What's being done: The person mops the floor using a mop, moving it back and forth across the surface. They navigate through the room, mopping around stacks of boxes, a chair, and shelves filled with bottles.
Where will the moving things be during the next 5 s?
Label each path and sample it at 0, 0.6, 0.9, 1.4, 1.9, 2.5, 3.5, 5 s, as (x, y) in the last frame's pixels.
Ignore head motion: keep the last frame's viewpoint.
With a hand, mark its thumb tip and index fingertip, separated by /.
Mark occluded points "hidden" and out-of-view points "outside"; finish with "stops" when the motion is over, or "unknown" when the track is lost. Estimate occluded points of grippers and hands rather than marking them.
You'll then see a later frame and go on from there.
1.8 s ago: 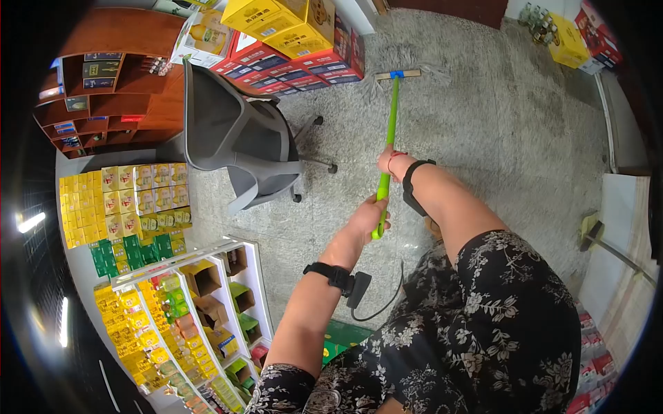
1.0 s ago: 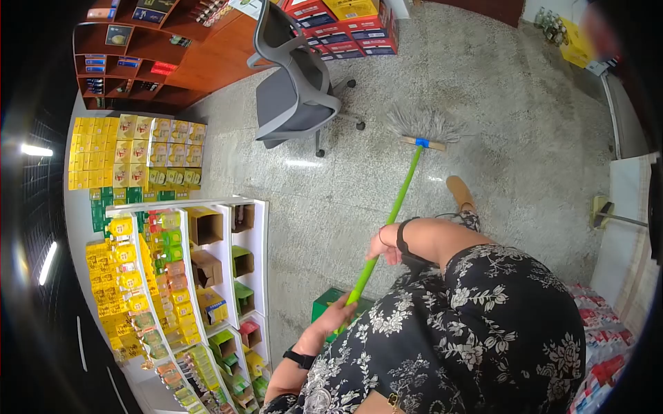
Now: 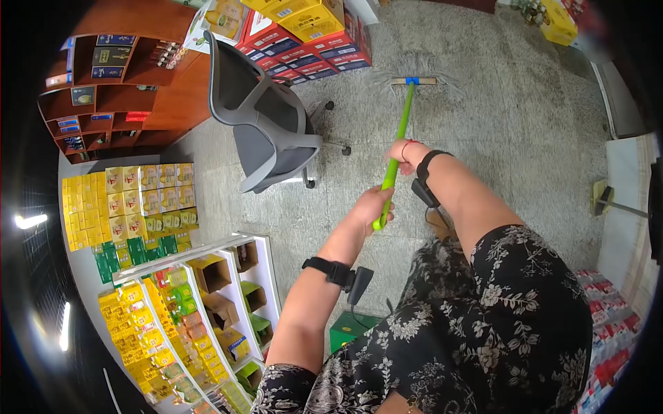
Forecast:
string mop with green handle: (402, 129) (400, 154) (384, 227) (380, 292) (436, 262) (538, 192) (421, 311) (563, 312)
left hand: (392, 189)/(393, 192) (385, 236)/(384, 233) (349, 317)/(348, 305) (327, 360)/(327, 344) (376, 325)/(378, 314) (510, 251)/(503, 242) (339, 354)/(343, 338) (534, 347)/(531, 340)
right hand: (386, 156)/(396, 164) (389, 193)/(392, 195) (357, 276)/(372, 271) (346, 330)/(365, 331) (397, 279)/(402, 283) (497, 210)/(498, 203) (375, 330)/(386, 332) (541, 293)/(541, 294)

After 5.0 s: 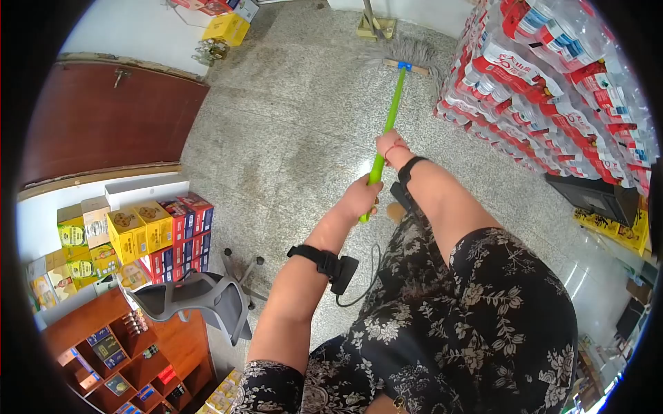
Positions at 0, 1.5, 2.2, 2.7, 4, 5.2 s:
string mop with green handle: (391, 119) (404, 177) (427, 95) (401, 227) (383, 160) (419, 326)
left hand: (383, 185)/(381, 185) (383, 270)/(380, 262) (433, 156)/(426, 156) (393, 323)/(388, 313) (405, 250)/(404, 249) (455, 386)/(447, 378)
right hand: (376, 146)/(383, 144) (381, 217)/(380, 214) (411, 123)/(411, 123) (387, 263)/(389, 258) (383, 203)/(388, 201) (432, 356)/(440, 344)

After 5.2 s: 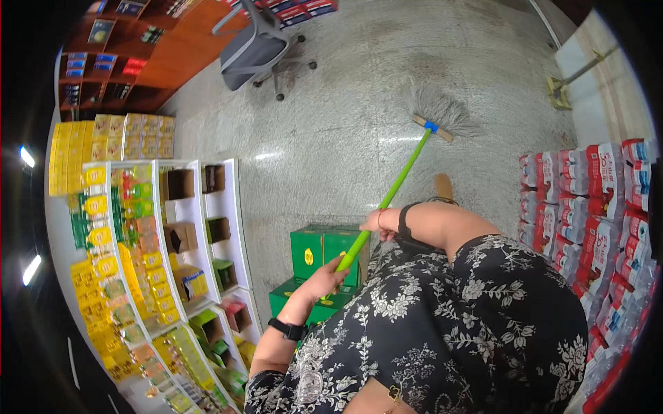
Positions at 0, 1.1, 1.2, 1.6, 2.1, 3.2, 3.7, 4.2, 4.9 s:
string mop with green handle: (398, 183) (410, 46) (407, 44) (390, 80) (346, 190) (266, 132) (265, 149) (272, 209) (228, 147)
left hand: (349, 273)/(348, 259) (415, 77)/(413, 83) (412, 73)/(410, 80) (374, 136)/(375, 139) (344, 291)/(345, 283) (273, 169)/(277, 171) (268, 189)/(273, 190) (286, 277)/(291, 273) (229, 179)/(234, 181)
right hand: (360, 228)/(374, 231) (402, 74)/(409, 79) (402, 75)/(405, 78) (371, 128)/(372, 129) (336, 257)/(347, 251) (279, 165)/(283, 165) (285, 190)/(288, 187) (292, 258)/(300, 250) (248, 177)/(250, 176)

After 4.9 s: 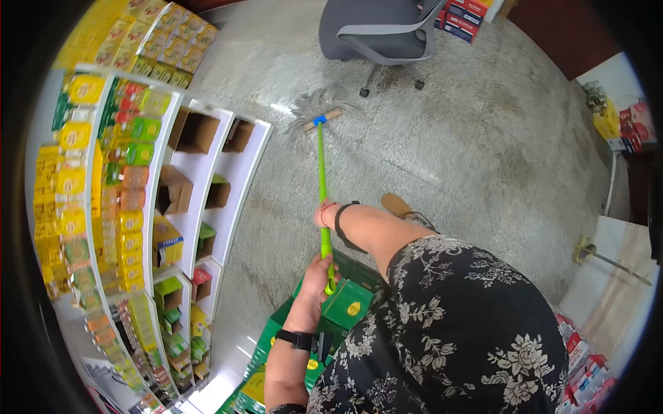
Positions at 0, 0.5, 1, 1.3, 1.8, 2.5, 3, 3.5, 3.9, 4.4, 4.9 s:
string mop with green handle: (322, 176) (300, 110) (297, 153) (284, 183) (273, 131) (267, 28) (251, 57) (234, 93) (240, 48) (252, 9) (244, 15)
left hand: (330, 256)/(332, 257) (299, 150)/(302, 155) (288, 231)/(291, 234) (276, 288)/(281, 280) (259, 205)/(264, 208) (255, 44)/(259, 50) (229, 97)/(234, 101) (206, 151)/(212, 151) (216, 81)/(220, 85) (232, 12)/(234, 17) (222, 30)/(224, 35)
right hand: (327, 224)/(326, 219) (304, 155)/(305, 150) (303, 210)/(305, 204) (277, 252)/(288, 247) (273, 183)/(277, 181) (269, 57)/(272, 57) (245, 92)/(250, 90) (217, 132)/(231, 133) (227, 78)/(235, 80) (252, 37)/(255, 38) (239, 42)/(242, 45)

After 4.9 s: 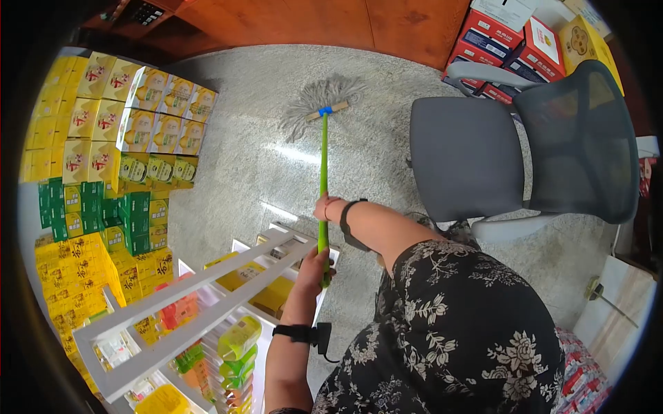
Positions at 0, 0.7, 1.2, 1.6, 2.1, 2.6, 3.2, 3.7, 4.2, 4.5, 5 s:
string mop with green handle: (324, 169) (325, 257) (292, 153) (276, 100) (271, 118) (275, 193) (256, 154) (230, 79) (225, 86) (209, 105) (202, 118)
left hand: (327, 249)/(330, 251) (326, 345)/(325, 336) (281, 230)/(286, 229) (263, 140)/(268, 145) (262, 178)/(267, 183) (283, 285)/(287, 280) (254, 233)/(260, 233) (221, 104)/(226, 108) (206, 104)/(210, 108) (195, 146)/(202, 150) (185, 175)/(192, 176)
right hand: (323, 215)/(325, 213) (317, 308)/(328, 297) (292, 199)/(294, 197) (286, 138)/(287, 137) (280, 166)/(281, 167) (278, 247)/(291, 240) (252, 208)/(265, 203) (236, 113)/(239, 113) (244, 119)/(245, 117) (211, 140)/(218, 139) (196, 160)/(207, 158)

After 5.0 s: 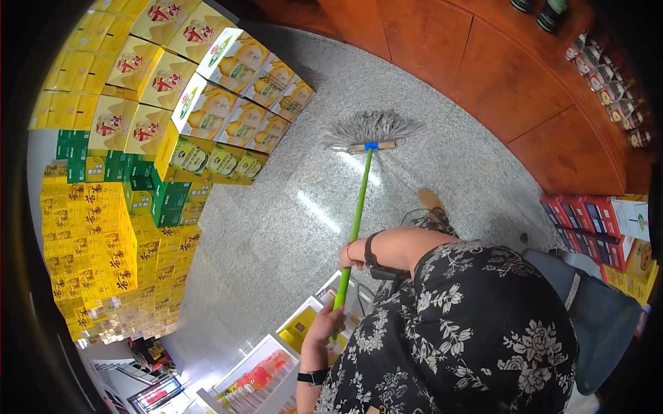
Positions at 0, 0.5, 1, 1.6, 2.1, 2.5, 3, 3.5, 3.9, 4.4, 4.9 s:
string mop with green handle: (359, 210) (354, 96) (347, 66) (362, 117) (353, 92) (327, 36) (313, 18) (324, 34) (332, 43) (348, 40) (337, 31)
left hand: (343, 306)/(344, 300) (352, 154)/(354, 160) (353, 85)/(356, 93) (369, 198)/(369, 201) (362, 147)/(365, 153) (335, 52)/(338, 58) (319, 24)/(324, 27) (322, 41)/(327, 50) (327, 58)/(330, 67) (372, 46)/(375, 53) (375, 37)/(375, 42)
right hand: (341, 266)/(353, 264) (346, 136)/(352, 140) (347, 100)/(349, 102) (358, 164)/(372, 167) (347, 129)/(361, 133) (331, 56)/(335, 61) (315, 39)/(316, 42) (332, 53)/(334, 49) (352, 61)/(349, 54) (396, 34)/(387, 30) (379, 11)/(369, 6)

